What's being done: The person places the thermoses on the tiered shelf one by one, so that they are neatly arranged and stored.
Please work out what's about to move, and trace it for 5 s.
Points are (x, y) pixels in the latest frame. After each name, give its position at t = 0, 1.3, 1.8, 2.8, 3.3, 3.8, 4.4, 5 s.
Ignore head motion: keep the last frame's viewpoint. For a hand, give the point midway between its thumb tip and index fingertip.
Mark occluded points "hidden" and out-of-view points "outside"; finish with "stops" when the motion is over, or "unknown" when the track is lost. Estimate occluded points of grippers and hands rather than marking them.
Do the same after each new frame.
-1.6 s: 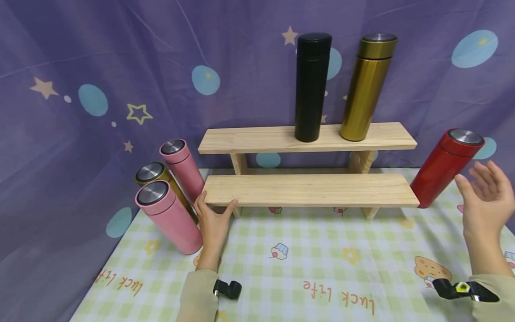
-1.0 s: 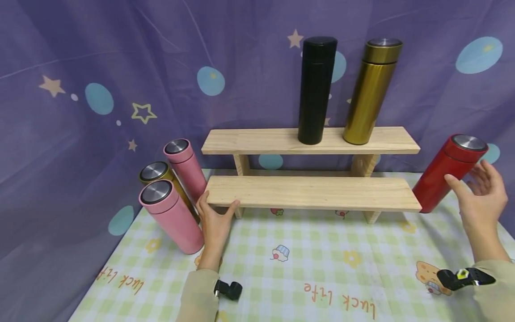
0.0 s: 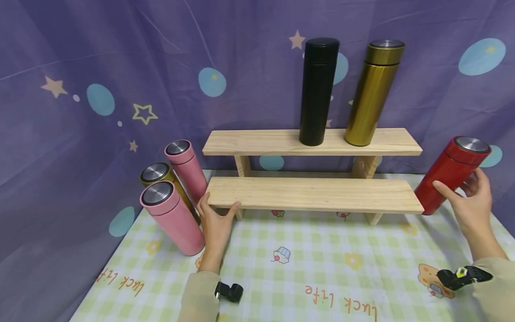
red thermos: (451, 174) (455, 171) (467, 168) (463, 163) (448, 165) (422, 167) (392, 164) (362, 161)
right hand: (447, 174) (450, 168) (466, 168) (460, 164) (440, 168) (413, 170) (383, 165) (354, 161)

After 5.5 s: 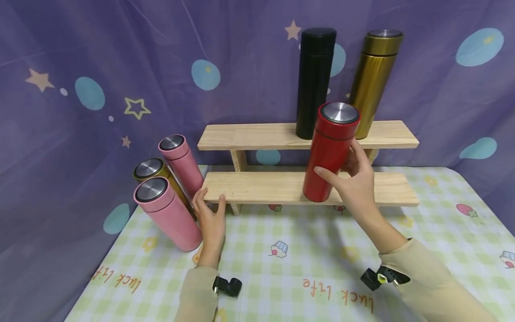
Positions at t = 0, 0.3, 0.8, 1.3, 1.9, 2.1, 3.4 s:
red thermos: (330, 152) (311, 146) (288, 137) (278, 121) (273, 106) (271, 101) (268, 91)
right hand: (324, 151) (305, 144) (284, 132) (273, 116) (268, 98) (266, 93) (262, 84)

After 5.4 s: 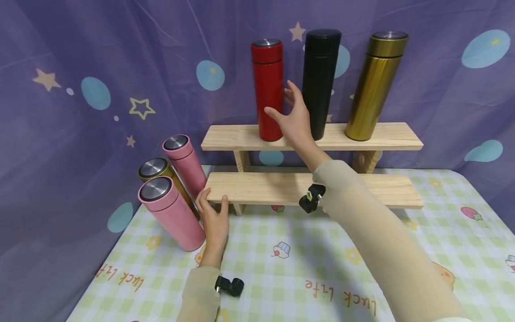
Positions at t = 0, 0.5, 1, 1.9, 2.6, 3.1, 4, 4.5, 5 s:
right hand: (271, 94) (286, 111) (310, 135) (373, 178) (405, 182) (417, 186) (407, 196) (402, 195) (402, 195)

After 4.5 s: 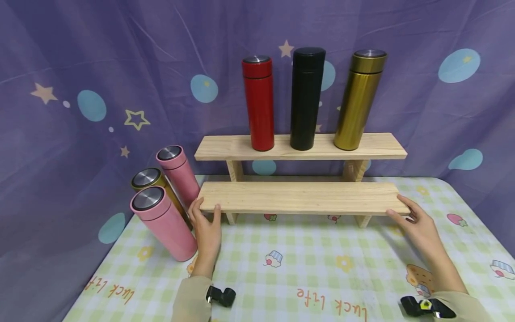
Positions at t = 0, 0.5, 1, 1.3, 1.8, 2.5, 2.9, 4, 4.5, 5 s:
pink thermos: (165, 224) (165, 224) (165, 224) (165, 224) (165, 224) (165, 224) (165, 224) (165, 223) (167, 223) (175, 218)
left hand: (205, 202) (206, 201) (204, 204) (206, 206) (206, 221) (169, 243) (151, 240) (159, 224) (161, 223) (169, 221)

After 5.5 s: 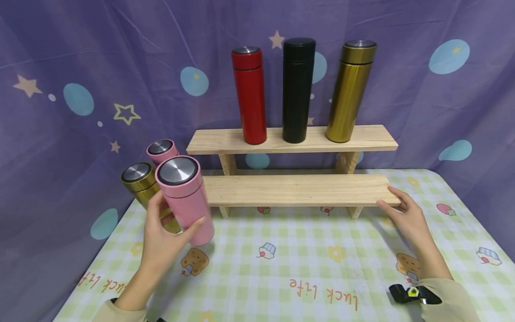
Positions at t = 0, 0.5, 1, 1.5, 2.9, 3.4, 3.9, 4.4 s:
pink thermos: (187, 200) (208, 191) (226, 184) (244, 172) (304, 160) (321, 153) (335, 151) (339, 155)
left hand: (181, 205) (201, 193) (219, 187) (237, 176) (295, 161) (311, 156) (326, 150) (330, 155)

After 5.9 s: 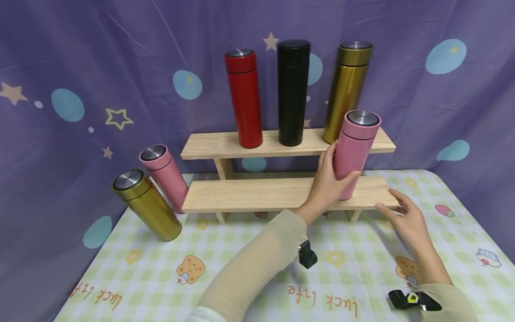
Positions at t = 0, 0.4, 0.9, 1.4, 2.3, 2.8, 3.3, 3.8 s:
left hand: (343, 155) (339, 162) (322, 169) (292, 180) (233, 211) (205, 215) (169, 217) (134, 212)

